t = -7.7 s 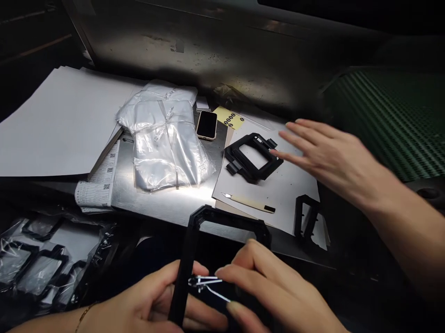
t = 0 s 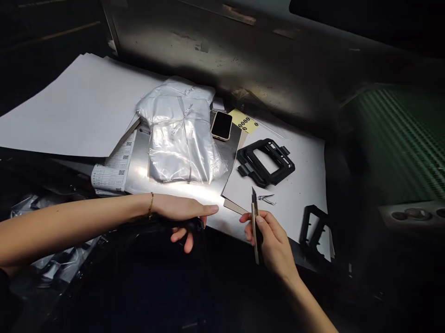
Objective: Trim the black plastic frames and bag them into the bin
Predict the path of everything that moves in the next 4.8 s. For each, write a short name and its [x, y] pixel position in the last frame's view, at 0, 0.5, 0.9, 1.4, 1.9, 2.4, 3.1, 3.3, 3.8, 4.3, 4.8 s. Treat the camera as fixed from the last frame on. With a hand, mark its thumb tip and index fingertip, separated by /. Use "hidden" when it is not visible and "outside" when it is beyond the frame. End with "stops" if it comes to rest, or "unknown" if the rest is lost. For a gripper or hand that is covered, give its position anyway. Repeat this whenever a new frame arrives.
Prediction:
black plastic frame: [182, 259] [179, 270] [175, 270] [178, 268] stops
cream-handled craft knife: [254, 227] [222, 260] [248, 264] [252, 266] [251, 274] [246, 286] [250, 273] [250, 271] [252, 271] [260, 220] [257, 213]
left hand: [221, 207]/[204, 232] [187, 231]/[182, 235] [181, 234]/[187, 238] [184, 232]/[195, 233] [184, 234]/[192, 236] [178, 238]/[187, 244] [180, 236]/[189, 241] [179, 238]/[189, 241] [182, 235]/[191, 242] stops
right hand: [257, 214]/[243, 220] [213, 256]/[210, 258] [229, 252]/[222, 237] [241, 251]/[225, 236] [234, 256]/[221, 237] [237, 271]/[218, 247] [242, 261]/[222, 243] [243, 261]/[222, 242] [245, 263]/[223, 241] [254, 222]/[249, 212] [214, 227]/[210, 223]

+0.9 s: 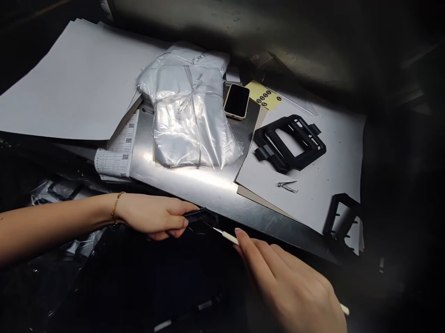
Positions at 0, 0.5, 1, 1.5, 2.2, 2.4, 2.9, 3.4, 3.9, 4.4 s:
cream-handled craft knife: [275, 266] [281, 269] [278, 277] [271, 289] [277, 277] [278, 275] [281, 275] [288, 211] [284, 202] [284, 202]
left hand: [190, 225]/[197, 229] [194, 223]/[205, 222] [194, 224]/[202, 226] [186, 229]/[197, 234] [188, 227]/[199, 231] [188, 229]/[199, 232] [191, 226]/[201, 233] [193, 225]/[201, 231] [192, 224]/[199, 231] [191, 223]/[204, 225]
right hand: [249, 249]/[239, 230] [264, 248]/[242, 228] [253, 252]/[236, 229] [257, 269]/[233, 239] [264, 258]/[239, 235] [264, 258]/[238, 234] [268, 261]/[239, 233] [277, 212]/[270, 201] [228, 217]/[223, 212] [210, 228]/[205, 230]

